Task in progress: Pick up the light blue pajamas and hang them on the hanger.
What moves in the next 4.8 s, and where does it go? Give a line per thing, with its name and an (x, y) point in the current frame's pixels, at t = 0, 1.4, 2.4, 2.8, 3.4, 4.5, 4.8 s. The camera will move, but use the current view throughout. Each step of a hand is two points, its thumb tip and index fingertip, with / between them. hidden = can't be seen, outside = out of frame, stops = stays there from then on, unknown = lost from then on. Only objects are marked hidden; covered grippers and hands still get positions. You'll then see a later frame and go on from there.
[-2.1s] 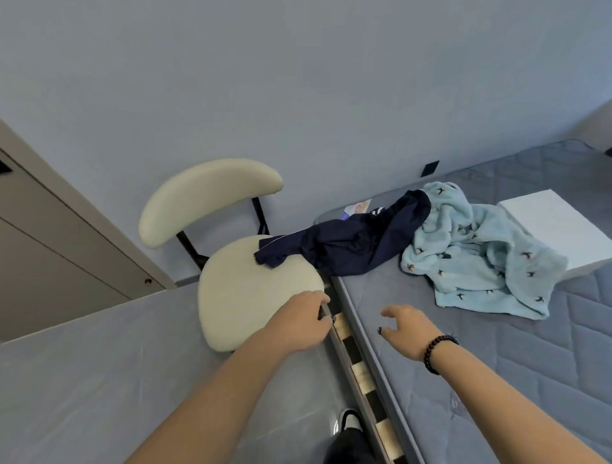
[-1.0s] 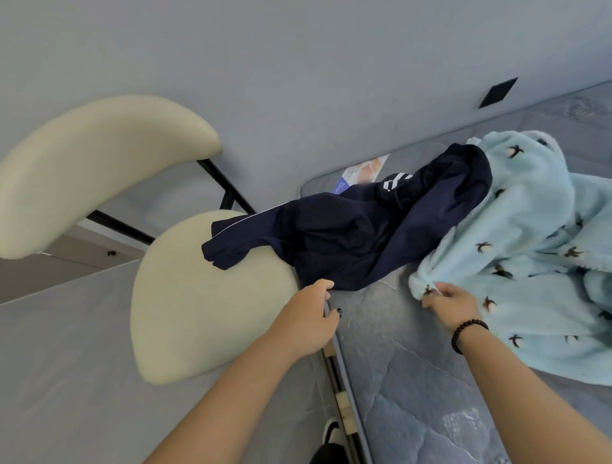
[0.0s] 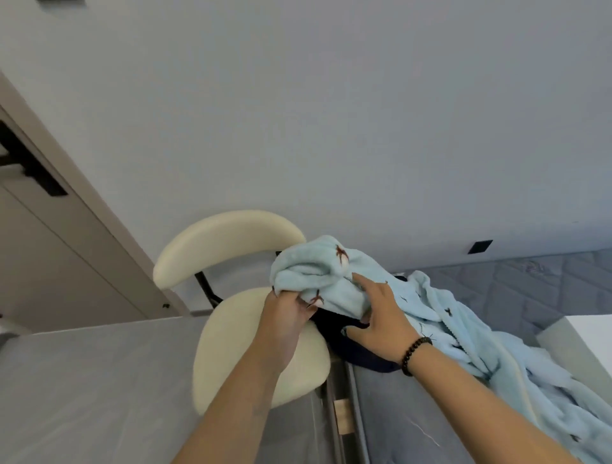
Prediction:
left hand: (316, 278)/(326, 269) outside unknown
right hand: (346, 326)/(349, 277) outside unknown

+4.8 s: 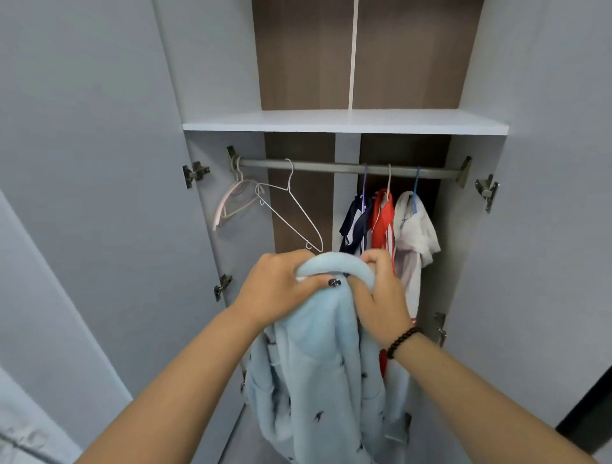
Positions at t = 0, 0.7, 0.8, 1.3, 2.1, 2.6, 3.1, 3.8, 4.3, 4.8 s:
light blue bird-print pajama top: (323, 359) (268, 299) (263, 297) (251, 250) (237, 230) (233, 234) (205, 272) (194, 306) (224, 413) (200, 426)
white wire hanger: (291, 208) (291, 208) (291, 208) (287, 206) (296, 218) (316, 223) (322, 270) (295, 318) (301, 349) (282, 267)
left hand: (333, 277)/(320, 271) (241, 255)/(235, 261) (241, 241)/(236, 249) (259, 202)/(259, 213) (235, 191)/(234, 195) (228, 195)/(229, 199) (209, 214)/(208, 221) (234, 234)/(223, 247) (257, 326)/(257, 288) (222, 256)/(217, 242)
right hand: (354, 274)/(357, 263) (316, 228)/(327, 233) (312, 243)/(322, 248) (306, 222)/(308, 226) (287, 179)/(284, 182) (291, 185)/(290, 188) (295, 224)/(304, 233) (264, 245)/(261, 286) (288, 277)/(285, 318) (316, 376)/(310, 374)

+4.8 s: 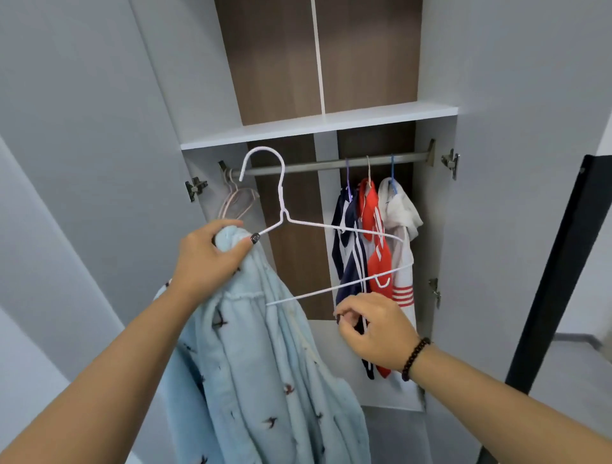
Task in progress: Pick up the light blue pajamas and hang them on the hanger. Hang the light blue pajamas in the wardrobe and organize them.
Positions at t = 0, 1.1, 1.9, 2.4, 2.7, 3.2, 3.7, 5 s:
light blue bird-print pajama top: (258, 368) (109, 353) (259, 334) (295, 321) (295, 320) (294, 293) (279, 256) (324, 210)
white wire hanger: (292, 254) (144, 245) (224, 271) (283, 271) (278, 264) (286, 235) (257, 198) (297, 155)
left hand: (252, 236)/(246, 225) (89, 221)/(93, 218) (195, 252)/(168, 260) (253, 254)/(231, 263) (239, 252)/(218, 260) (277, 243)/(263, 242) (265, 222)/(254, 216) (299, 199)/(299, 203)
right hand: (342, 315)/(337, 317) (170, 355)/(173, 362) (375, 270)/(381, 275) (401, 254)/(389, 259) (400, 254)/(378, 252) (313, 232)/(306, 221) (303, 220)/(315, 199) (331, 177)/(342, 183)

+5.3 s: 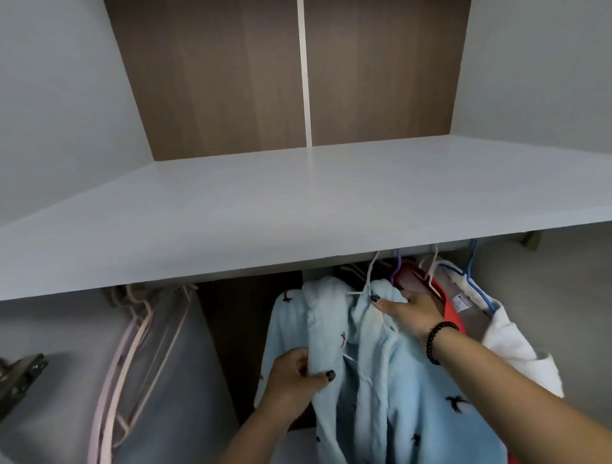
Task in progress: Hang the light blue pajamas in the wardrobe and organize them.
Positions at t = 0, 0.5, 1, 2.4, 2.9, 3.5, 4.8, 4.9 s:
light blue bird-print pajama top: (368, 378) (373, 404) (369, 411) (386, 391) (373, 395) (374, 404) stops
left hand: (333, 375)/(327, 361) (341, 416)/(331, 408) (334, 413)/(323, 430) (362, 393)/(352, 389) (347, 368)/(351, 375) (331, 379)/(341, 371) (342, 374)/(344, 370) (343, 374)/(345, 369)
right hand: (373, 298)/(388, 298) (391, 344)/(381, 310) (398, 364)/(398, 368) (381, 360)/(381, 352) (368, 364)/(364, 359) (355, 364)/(350, 361) (356, 360)/(332, 342) (355, 364)/(335, 352)

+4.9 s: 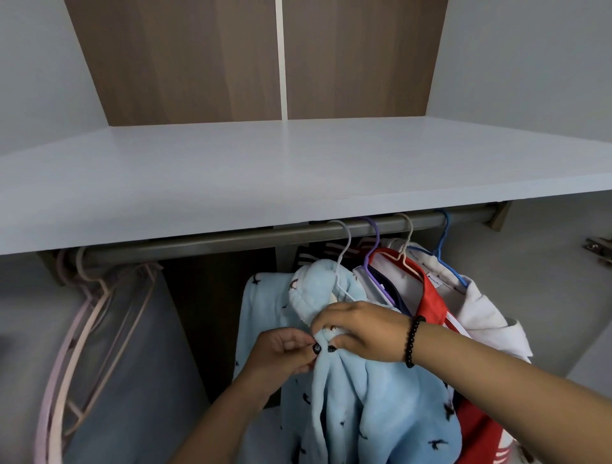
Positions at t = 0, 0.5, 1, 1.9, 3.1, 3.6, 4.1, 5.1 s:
light blue bird-print pajama top: (344, 378) (337, 375) (342, 381) (340, 375) (325, 350) (316, 363) (318, 363) (312, 368)
white wire hanger: (338, 287) (338, 287) (338, 287) (338, 287) (326, 275) (321, 279) (320, 285) (320, 288)
left hand: (316, 350)/(318, 345) (322, 349)/(333, 342) (342, 348)/(347, 364) (368, 339)/(368, 358) (296, 258)/(292, 268) (325, 290)/(324, 295) (347, 321)/(339, 313) (368, 426)/(337, 387)
right hand: (328, 340)/(309, 328) (340, 346)/(328, 341) (362, 348)/(354, 342) (392, 334)/(375, 324) (394, 359)/(384, 319) (357, 332)/(353, 332) (341, 279)/(327, 281) (385, 398)/(374, 374)

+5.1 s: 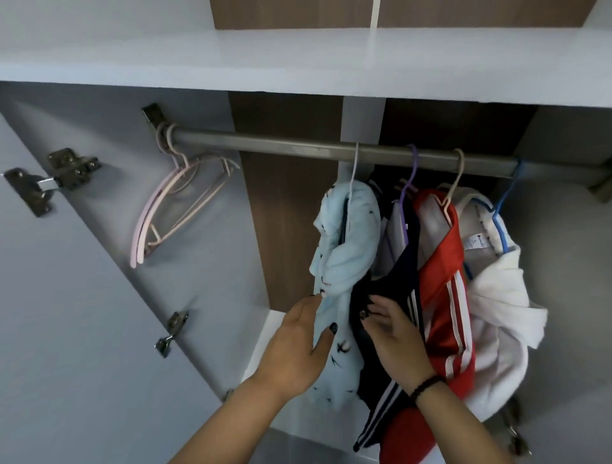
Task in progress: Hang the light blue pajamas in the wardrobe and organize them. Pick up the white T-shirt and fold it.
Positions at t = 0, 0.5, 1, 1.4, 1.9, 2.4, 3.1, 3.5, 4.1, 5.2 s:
left hand: (332, 324)/(322, 289) outside outside unknown
right hand: (363, 317)/(364, 297) outside/(336, 463) outside unknown

